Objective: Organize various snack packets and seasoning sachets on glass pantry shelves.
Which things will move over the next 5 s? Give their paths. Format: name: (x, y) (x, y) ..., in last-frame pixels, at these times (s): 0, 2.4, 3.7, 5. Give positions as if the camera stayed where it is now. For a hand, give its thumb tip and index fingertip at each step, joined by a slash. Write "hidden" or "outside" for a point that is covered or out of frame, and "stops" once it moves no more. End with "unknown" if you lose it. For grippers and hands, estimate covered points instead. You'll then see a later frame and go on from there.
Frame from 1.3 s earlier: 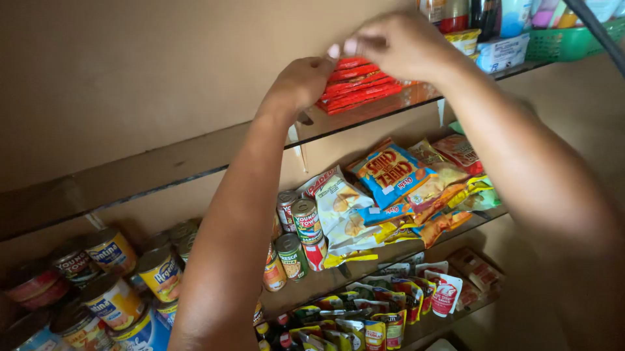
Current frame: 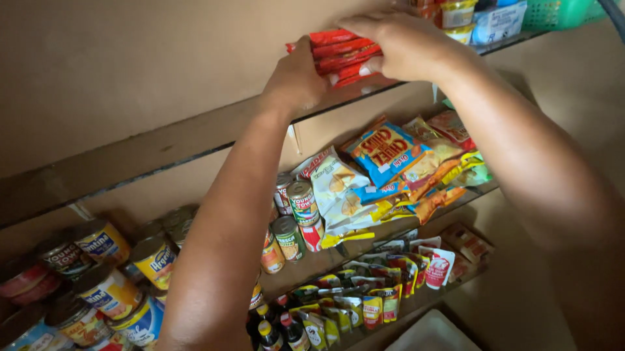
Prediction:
left hand: (335, 81)/(313, 46) (382, 308)/(387, 289) outside outside
right hand: (365, 67)/(341, 23) (456, 280)/(456, 270) outside outside

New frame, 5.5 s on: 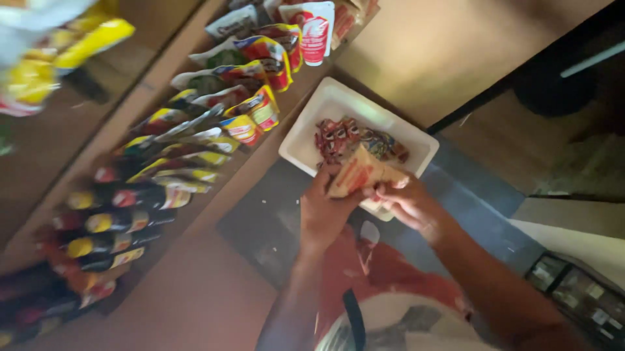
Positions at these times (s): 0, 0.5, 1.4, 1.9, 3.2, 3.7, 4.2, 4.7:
tan sugar packet with red label: (363, 175) (321, 194) (327, 184) (348, 167) outside outside stops
left hand: (372, 190)/(350, 170) (338, 196)/(321, 167) (361, 180)/(353, 150) (352, 150)/(349, 142) (352, 62)/(327, 47) (354, 58)/(327, 45) (357, 73)/(335, 54) (343, 173)/(341, 163)
right hand: (382, 188)/(372, 170) (348, 209)/(340, 180) (361, 169)/(361, 144) (373, 178)/(365, 153) (343, 23)/outside outside outside (387, 166)/(385, 161)

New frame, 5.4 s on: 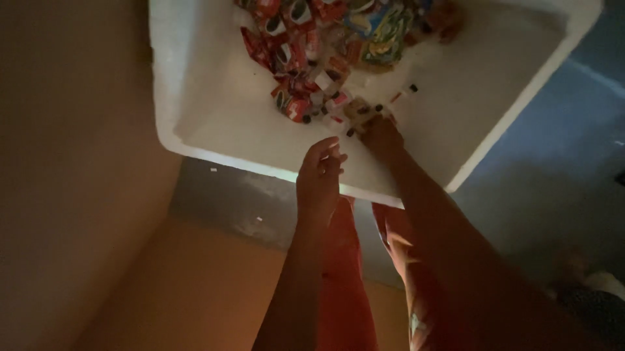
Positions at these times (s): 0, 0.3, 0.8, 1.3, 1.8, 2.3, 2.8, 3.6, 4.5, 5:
tan sugar packet with red label: (363, 114) (368, 116) (452, 315) hidden hidden hidden hidden hidden hidden hidden
left hand: (336, 152)/(337, 141) (330, 156)/(328, 142) (416, 220)/(392, 199) unknown
right hand: (360, 131)/(368, 117) (379, 122)/(385, 118) outside unknown

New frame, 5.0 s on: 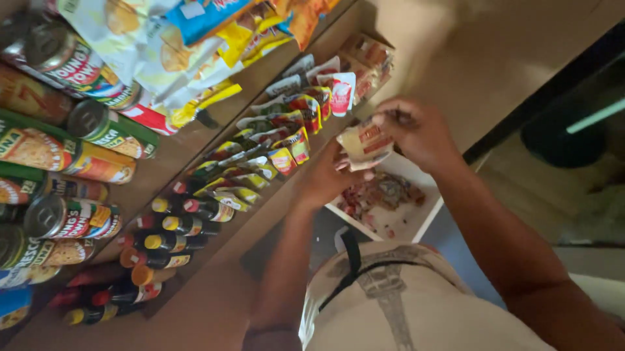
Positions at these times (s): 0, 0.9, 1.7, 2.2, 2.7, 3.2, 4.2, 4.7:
tan sugar packet with red label: (366, 143) (364, 129) (360, 150) (364, 155) (373, 156) (387, 149) (368, 0) (371, 9)
left hand: (368, 174)/(351, 134) (377, 172)/(373, 145) (353, 155)/(345, 132) (358, 163)/(349, 144) (373, 179)/(358, 157) (386, 179)/(367, 156) (378, 81)/(353, 68) (379, 97)/(352, 78)
right hand: (376, 119)/(377, 116) (383, 153)/(379, 140) (414, 131)/(421, 124) (379, 138)/(374, 129) (391, 184)/(383, 176) (381, 193)/(399, 151) (353, 49)/(365, 12) (369, 56)/(366, 30)

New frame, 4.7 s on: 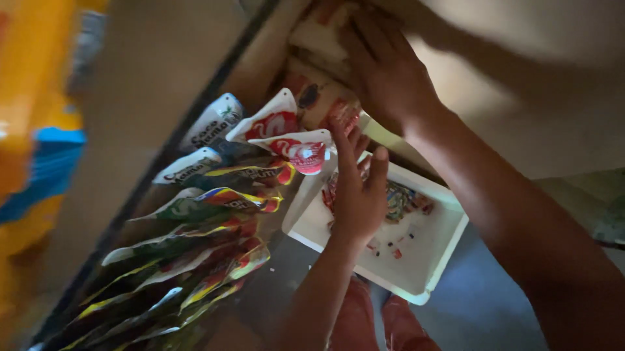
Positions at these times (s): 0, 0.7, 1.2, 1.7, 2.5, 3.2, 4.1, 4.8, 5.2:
tan sugar packet with red label: (327, 29) hidden hidden hidden hidden (220, 292) stops
tan sugar packet with red label: (423, 204) (423, 204) (423, 204) (417, 221) (393, 262) (362, 346) (316, 349) (336, 325) outside
left hand: (384, 152)/(334, 119) (384, 220)/(395, 227) (358, 252)/(357, 254) (361, 246)/(352, 240) (400, 282)/(383, 248) outside/(355, 327) (293, 338)/(292, 308) (278, 322)/(290, 320) outside
right hand: (358, 71)/(344, 29) (402, 222)/(402, 218) (409, 244)/(408, 244) (414, 218)/(416, 216) (406, 267)/(408, 252) (364, 312)/(360, 293) outside/(363, 333) (386, 327)/(376, 311) outside

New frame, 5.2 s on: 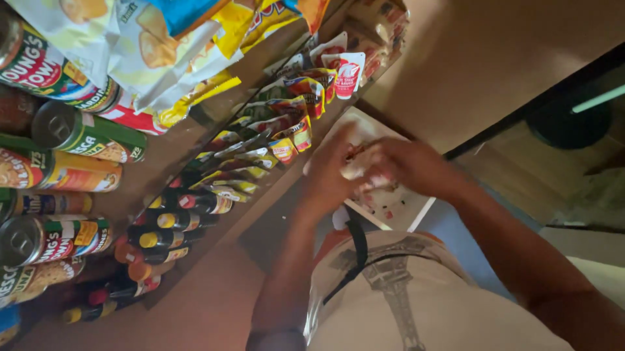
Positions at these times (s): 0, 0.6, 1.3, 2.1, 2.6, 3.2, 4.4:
tan sugar packet with red label: (359, 164) (357, 155) (363, 158) (402, 72) (378, 92) (325, 143) (342, 115)
left hand: (365, 166)/(340, 123) (346, 146)/(350, 143) (337, 142)/(348, 130) (365, 60)/(357, 54) (334, 92)/(331, 80) (304, 155)/(299, 126) (333, 115)/(334, 112)
right hand: (378, 156)/(377, 153) (374, 152)/(370, 124) (392, 154)/(385, 152) (434, 85)/(440, 69) (423, 97)/(424, 79) (360, 132)/(356, 96) (360, 122)/(356, 110)

